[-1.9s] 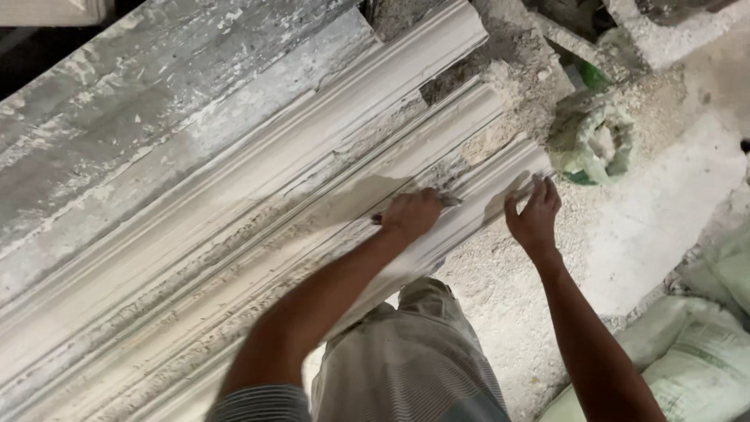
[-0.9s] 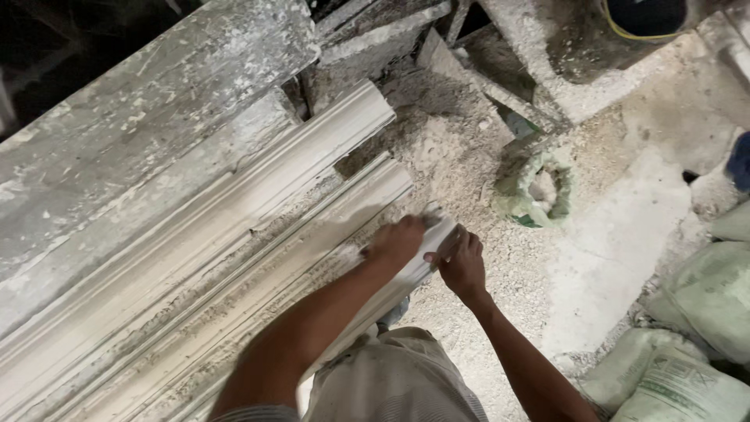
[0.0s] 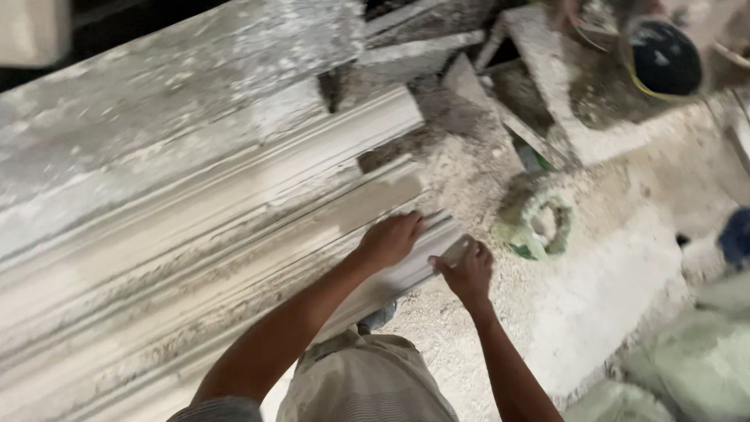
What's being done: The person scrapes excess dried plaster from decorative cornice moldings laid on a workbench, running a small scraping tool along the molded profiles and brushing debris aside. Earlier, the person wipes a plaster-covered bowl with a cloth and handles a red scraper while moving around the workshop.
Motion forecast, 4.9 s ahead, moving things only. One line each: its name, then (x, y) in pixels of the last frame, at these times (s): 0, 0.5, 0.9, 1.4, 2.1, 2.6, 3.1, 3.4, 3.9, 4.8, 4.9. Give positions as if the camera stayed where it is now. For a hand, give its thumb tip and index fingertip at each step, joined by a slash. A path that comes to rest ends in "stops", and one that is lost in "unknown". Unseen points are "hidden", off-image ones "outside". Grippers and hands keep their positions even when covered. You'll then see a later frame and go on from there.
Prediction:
small metal putty knife with dark handle: (322, 285) (214, 340) outside outside outside outside outside outside outside outside outside
left hand: (423, 225)/(415, 226) (231, 361)/(220, 346) outside outside outside outside outside outside outside outside outside
right hand: (431, 262)/(470, 234) (291, 286)/(305, 283) (147, 419)/(179, 404) outside outside outside outside outside outside outside outside

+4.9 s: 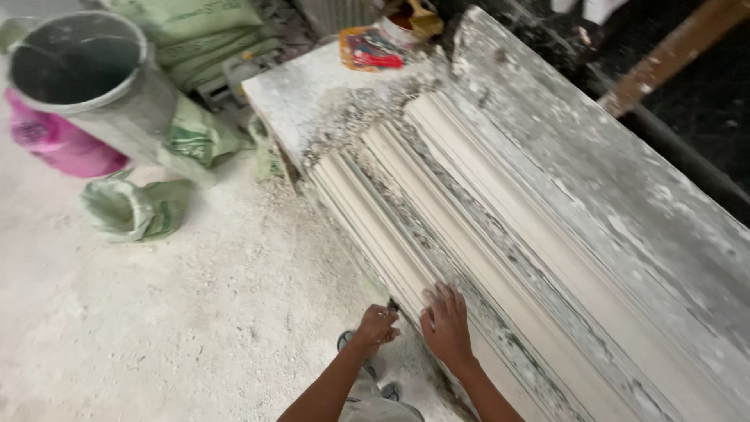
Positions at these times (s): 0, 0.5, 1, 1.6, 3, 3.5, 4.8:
small metal putty knife with dark handle: (390, 307) (369, 318) (350, 232) (367, 250) (394, 288) (394, 291) outside
left hand: (393, 312)/(388, 313) (355, 331)/(356, 327) (325, 231)/(340, 229) (342, 244)/(357, 249) (370, 282)/(384, 287) (364, 284)/(384, 291) outside
right hand: (426, 311)/(429, 292) (442, 336)/(446, 313) (435, 379)/(455, 364) (456, 403)/(486, 409) (451, 411)/(479, 406) (447, 407)/(477, 401) outside

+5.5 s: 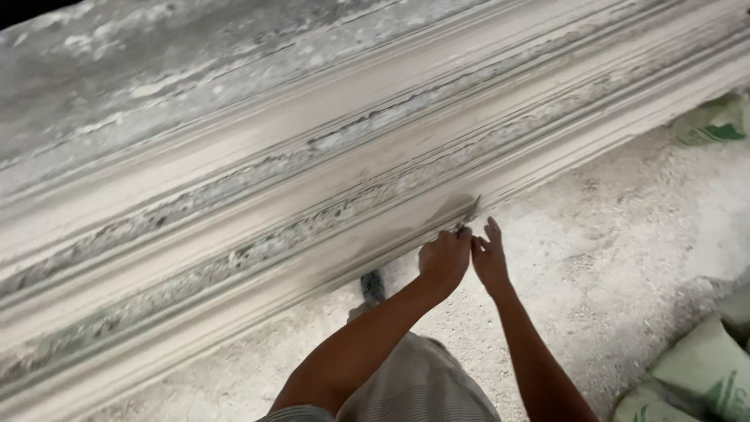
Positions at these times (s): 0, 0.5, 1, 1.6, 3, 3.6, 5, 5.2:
small metal putty knife with dark handle: (466, 218) (457, 225) (522, 183) (515, 195) (526, 185) (614, 146) (622, 134) (630, 131)
left hand: (463, 241)/(460, 236) (442, 254)/(451, 239) (516, 208)/(517, 199) (510, 221)/(509, 207) (524, 208)/(521, 199) (617, 171)/(613, 160) (624, 156)/(620, 148) (626, 152)/(625, 144)
right hand: (471, 238)/(487, 211) (537, 215)/(529, 227) (586, 161)/(605, 140) (571, 169)/(589, 148) (640, 137)/(657, 111) (666, 132)/(677, 103) (722, 92)/(743, 71) (717, 94)/(743, 70)

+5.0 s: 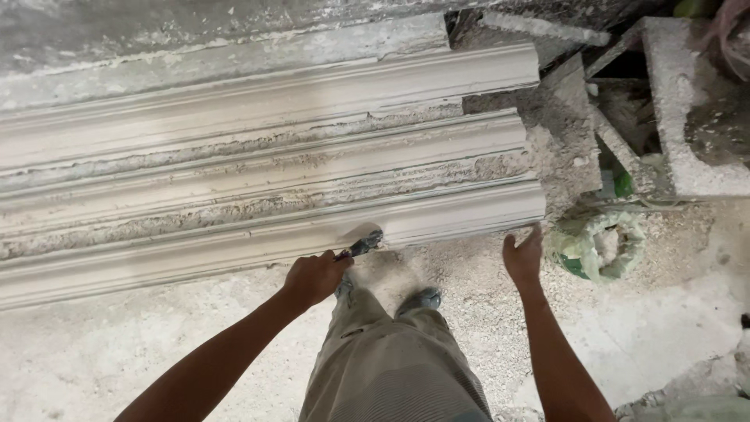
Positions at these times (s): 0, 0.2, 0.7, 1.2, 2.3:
small metal putty knife with dark handle: (357, 247) (367, 247) (377, 245) (435, 236) (473, 225)
left hand: (344, 272)/(352, 261) (348, 268)/(357, 259) (361, 266)/(371, 258) (416, 256)/(414, 251) (466, 246)/(462, 243)
right hand: (508, 231)/(540, 214) (499, 231)/(537, 213) (489, 233)/(516, 224) (501, 232)/(505, 221) (537, 237)/(547, 199)

